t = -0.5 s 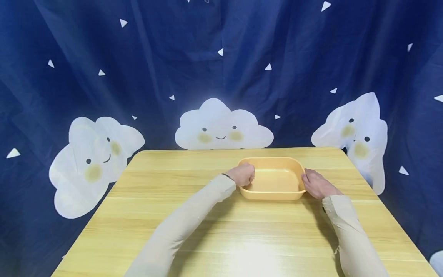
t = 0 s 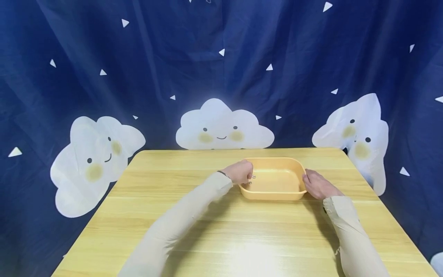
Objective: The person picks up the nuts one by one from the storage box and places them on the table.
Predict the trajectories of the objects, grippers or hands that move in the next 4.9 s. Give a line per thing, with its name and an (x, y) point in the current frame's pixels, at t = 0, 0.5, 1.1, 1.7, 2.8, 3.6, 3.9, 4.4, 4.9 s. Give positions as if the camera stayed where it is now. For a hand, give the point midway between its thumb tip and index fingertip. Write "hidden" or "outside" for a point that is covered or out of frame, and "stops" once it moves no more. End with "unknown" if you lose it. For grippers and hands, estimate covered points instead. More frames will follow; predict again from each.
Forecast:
small metal nut: hidden (244, 174) (234, 170) (223, 172) hidden hidden hidden hidden hidden
left hand: (243, 179) (241, 177) (233, 171) (225, 173) (215, 181) (215, 181) (216, 178) (217, 181) (218, 175)

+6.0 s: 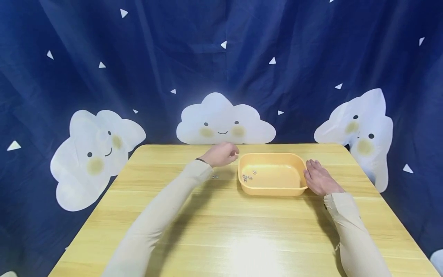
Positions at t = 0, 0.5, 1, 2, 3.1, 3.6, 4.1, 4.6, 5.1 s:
left hand: (237, 157) (249, 167) (251, 175) stops

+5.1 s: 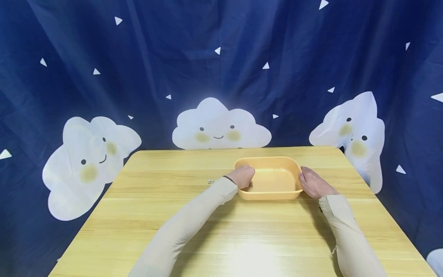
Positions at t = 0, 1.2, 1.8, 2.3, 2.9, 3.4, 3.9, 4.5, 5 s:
small metal nut: hidden hidden hidden (242, 176) (234, 171) (227, 171) (221, 170) hidden hidden
left hand: (247, 181) (244, 182) (242, 184) (237, 178) (235, 173) (229, 172) (223, 173) (217, 178) (215, 182)

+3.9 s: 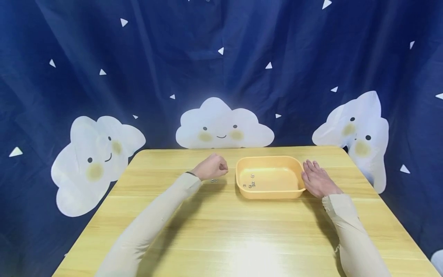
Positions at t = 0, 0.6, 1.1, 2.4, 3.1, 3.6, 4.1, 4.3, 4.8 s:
small metal nut: (224, 169) hidden hidden hidden (219, 179) (219, 179) (219, 179) (219, 179) hidden
left hand: (226, 172) (220, 177) (218, 181) (219, 178) (219, 173) (220, 163) (233, 162) (239, 166) (248, 181)

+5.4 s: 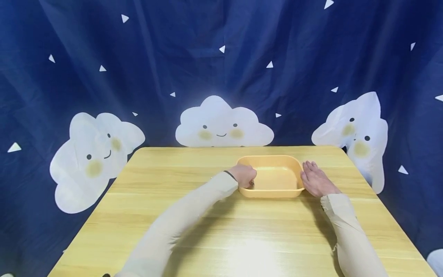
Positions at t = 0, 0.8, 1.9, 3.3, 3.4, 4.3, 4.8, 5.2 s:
left hand: (249, 183) (250, 182) (253, 182) (249, 181) (248, 181) (239, 174) (236, 171) (235, 171)

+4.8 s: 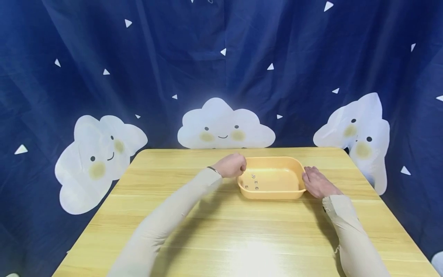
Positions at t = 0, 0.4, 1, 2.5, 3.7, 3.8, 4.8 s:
small metal nut: (242, 170) (237, 169) (228, 169) (210, 178) (210, 180) (210, 180) hidden
left hand: (238, 173) (236, 172) (228, 173) (210, 180) (211, 175) (211, 170) (243, 174)

